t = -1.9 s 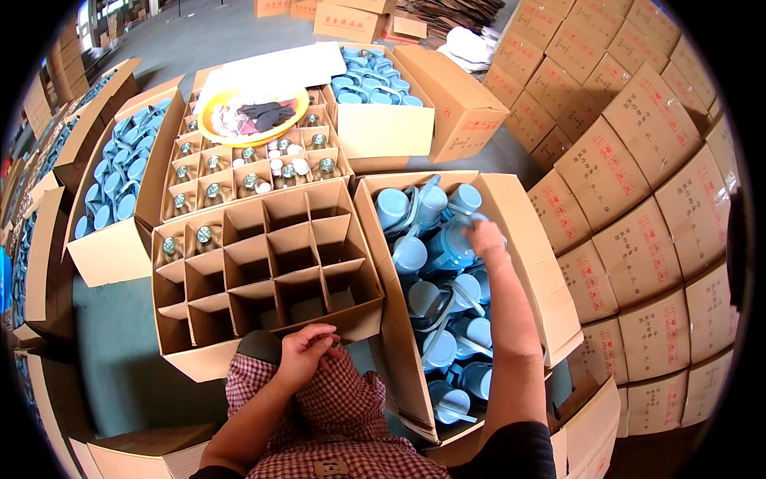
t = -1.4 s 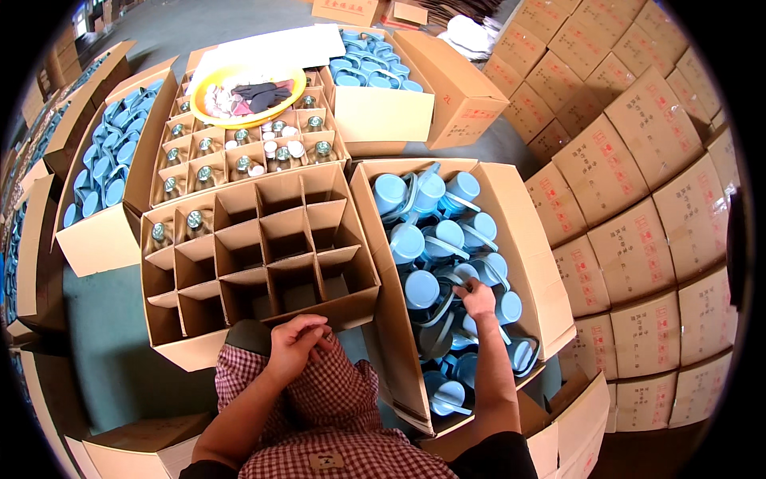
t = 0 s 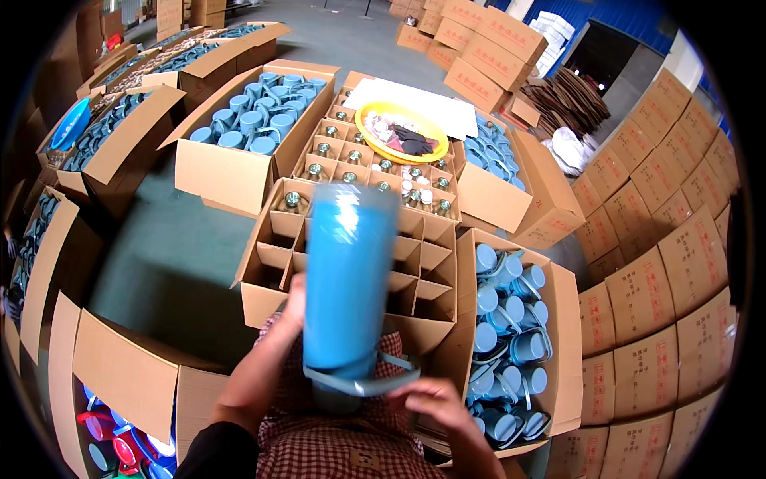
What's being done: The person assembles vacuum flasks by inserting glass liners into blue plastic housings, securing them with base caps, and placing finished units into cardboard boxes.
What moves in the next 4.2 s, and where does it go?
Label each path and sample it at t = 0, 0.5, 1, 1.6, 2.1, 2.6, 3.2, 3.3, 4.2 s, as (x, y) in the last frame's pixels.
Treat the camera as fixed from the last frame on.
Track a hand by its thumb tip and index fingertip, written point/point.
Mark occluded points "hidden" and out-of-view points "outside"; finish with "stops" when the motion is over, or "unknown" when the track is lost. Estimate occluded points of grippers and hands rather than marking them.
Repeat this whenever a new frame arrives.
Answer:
blue plastic flask housing: (348, 287) (354, 316) (331, 262) (306, 217) (306, 217) (306, 217) (306, 217) (306, 217) (355, 293)
gray base cap: (356, 196) (371, 234) (343, 206) (318, 189) (313, 187) (314, 189) (283, 207) (286, 204) (297, 167)
silvered glass liner: (327, 210) (327, 210) (327, 210) (327, 210) (327, 210) (326, 201) (325, 189) (322, 163) (366, 236)
small pinkish-white stopper: hidden hidden hidden (430, 204) (322, 208) hidden hidden hidden hidden
left hand: (324, 277)/(331, 281) (327, 268)/(336, 261) (315, 225)/(328, 205) (313, 206)/(320, 180) (309, 202)/(315, 180) (313, 200)/(317, 183) (281, 220)/(302, 218) (288, 217)/(307, 211) (305, 165)/(332, 165)
right hand: (407, 402)/(394, 389) (385, 226)/(376, 236) (315, 213)/(310, 197) (425, 209)/(435, 198) (317, 215)/(326, 205) (316, 217)/(322, 208) (331, 181)/(331, 148) (335, 157)/(329, 121) (393, 239)/(368, 222)

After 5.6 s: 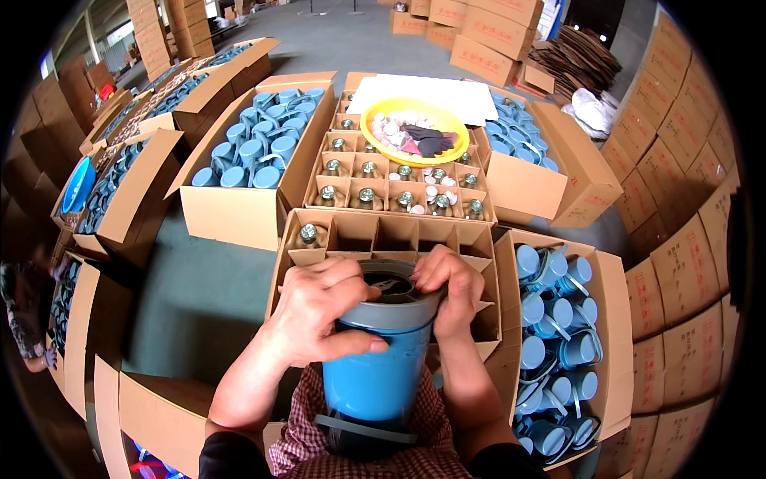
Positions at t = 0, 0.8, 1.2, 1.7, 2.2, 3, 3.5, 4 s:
blue plastic flask housing: (376, 365) (382, 356) (390, 348) (382, 349) (389, 351) (382, 360) (419, 384) (441, 384)
gray base cap: (389, 295) (392, 295) (400, 286) (387, 286) (410, 289) (407, 294) (441, 334) (497, 324)
left hand: (378, 344)/(369, 298) (378, 339)/(371, 292) (373, 294)/(370, 285) (356, 300)/(361, 288) (387, 301)/(384, 284) (388, 313)/(392, 295) (422, 333)/(436, 343) (418, 380)/(416, 360)
right hand: (462, 276)/(431, 290) (435, 233)/(413, 267) (479, 256)/(459, 281) (486, 272)/(418, 257) (465, 250)/(427, 264) (442, 252)/(422, 276) (458, 353)/(467, 335) (548, 301)/(545, 297)

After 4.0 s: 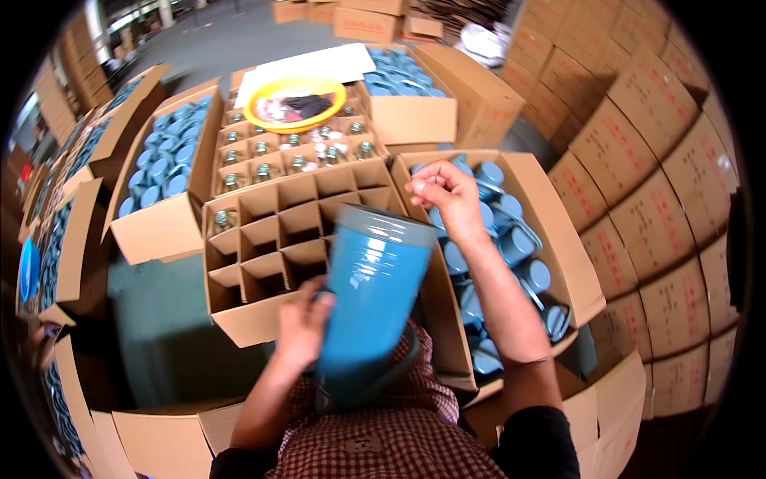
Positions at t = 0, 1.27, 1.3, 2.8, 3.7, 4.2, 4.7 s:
blue plastic flask housing: (369, 305) (547, 281) (543, 278) hidden hidden hidden hidden
gray base cap: (385, 224) (514, 237) (510, 235) hidden hidden hidden hidden
blue plastic flask housing: hidden hidden hidden hidden (487, 151) (303, 245) (336, 296)
gray base cap: hidden hidden hidden hidden (444, 167) (226, 186) (341, 217)
gray-blue cup lid: hidden hidden hidden hidden (533, 128) (382, 307) (327, 389)
left hand: (329, 296)/(325, 282) (389, 289)/(397, 290) (387, 289)/(395, 290) (359, 297)/(370, 297) (352, 287)/(365, 289) (258, 252)/(281, 241) (295, 278)/(311, 285)
right hand: (418, 183)/(415, 181) (585, 307)/(591, 305) (581, 305)/(587, 303) (488, 202)/(487, 188) (531, 131)/(544, 123) (398, 343)/(411, 326) (350, 218)/(347, 187)

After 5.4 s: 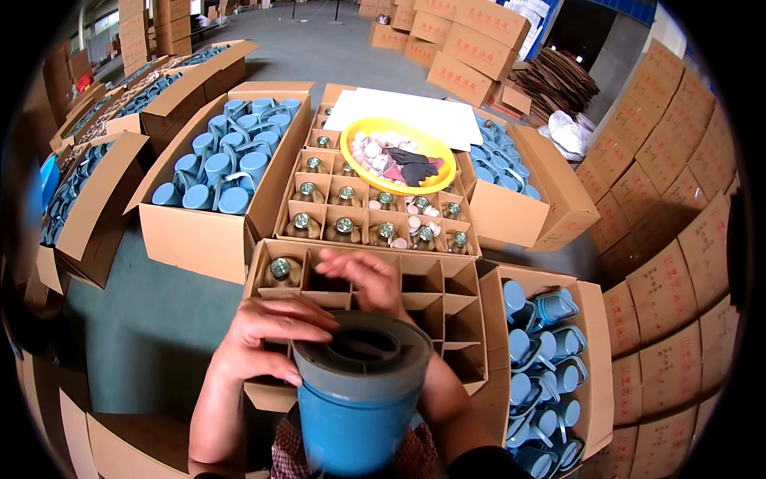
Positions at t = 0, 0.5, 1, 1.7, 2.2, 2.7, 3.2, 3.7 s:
blue plastic flask housing: (357, 413) (293, 354) (293, 354) (293, 354) (293, 354) (293, 354) (293, 354) (393, 427)
gray base cap: (363, 351) (311, 253) (308, 285) (255, 254) (241, 255) (210, 263) (208, 388) (279, 263)
silvered glass liner: (281, 272) (281, 272) (281, 272) hidden hidden (250, 239) (415, 356) (413, 411)
left hand: (297, 390)/(323, 341) (310, 270)/(290, 256) (293, 309)/(291, 281) (253, 267)/(240, 261) (223, 250)/(221, 258) (234, 260)/(261, 240) (267, 387)/(318, 383) (218, 269)/(240, 243)
right hand: (350, 264)/(333, 261) (427, 227)/(430, 228) (423, 230)/(428, 227) (274, 277)/(274, 269) (289, 281)/(279, 258) (291, 315)/(241, 267) (495, 321)/(446, 196) (428, 397)/(401, 382)

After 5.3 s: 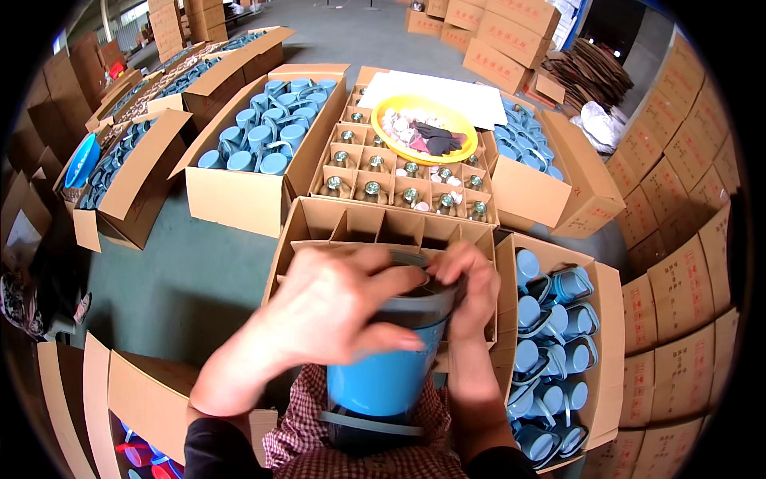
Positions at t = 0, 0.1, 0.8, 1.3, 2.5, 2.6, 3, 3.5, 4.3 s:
blue plastic flask housing: (381, 371) (379, 377) (376, 352) (386, 359) (394, 418) (394, 415) (352, 343) (307, 340) (268, 312)
gray base cap: (413, 291) (424, 294) (387, 282) (435, 287) (434, 374) (439, 371) (320, 258) (227, 289) (176, 281)
gray-blue cup lid: (369, 437) (367, 438) (366, 433) (373, 433) hidden hidden (385, 438) (389, 404) (360, 423)
left hand: (399, 346)/(391, 291) (423, 340)/(418, 288) (360, 294)/(359, 285) (440, 310)/(417, 285) (434, 329)/(446, 328) (432, 333)/(444, 334) (302, 336)/(320, 345) (277, 355)/(294, 338) (241, 335)/(261, 316)
right hand: (480, 279)/(441, 279) (500, 264)/(445, 259) (501, 282)/(420, 235) (484, 243)/(442, 229) (426, 447)/(406, 411) (428, 430)/(422, 399) (483, 334)/(477, 322) (416, 432)/(432, 376) (401, 412)/(411, 388)

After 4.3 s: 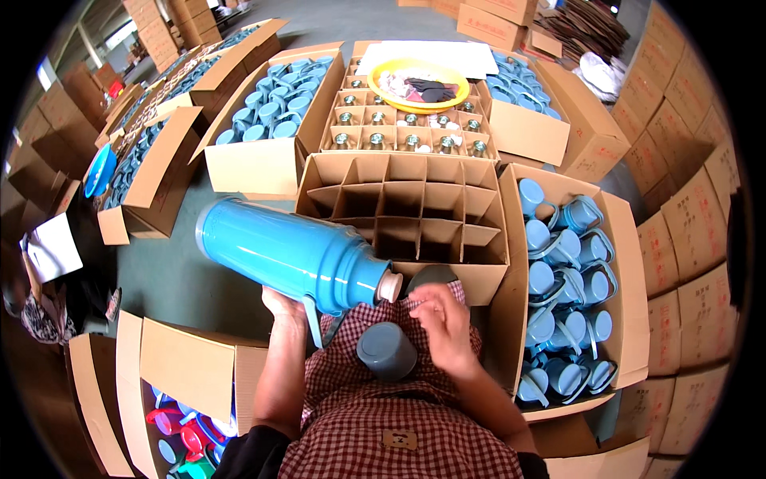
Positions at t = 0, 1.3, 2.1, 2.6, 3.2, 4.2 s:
blue plastic flask housing: (291, 255) (352, 185) (294, 179) (307, 215) (337, 229) (339, 240)
gray base cap: (206, 225) (370, 97) (207, 157) (245, 165) (262, 184) (261, 195)
small pinkish-white stopper: (389, 286) (477, 159) (425, 217) (383, 249) (398, 278) (429, 293)
left hand: (265, 268)/(283, 250) (287, 145)/(293, 132) (265, 189)/(282, 170) (338, 206)/(353, 187) (322, 224)/(345, 208) (312, 238)/(337, 222)
right hand: (413, 312)/(421, 287) (482, 143)/(464, 155) (439, 219)/(440, 201) (375, 268)/(393, 238) (396, 292)/(398, 253) (434, 239)/(439, 208)

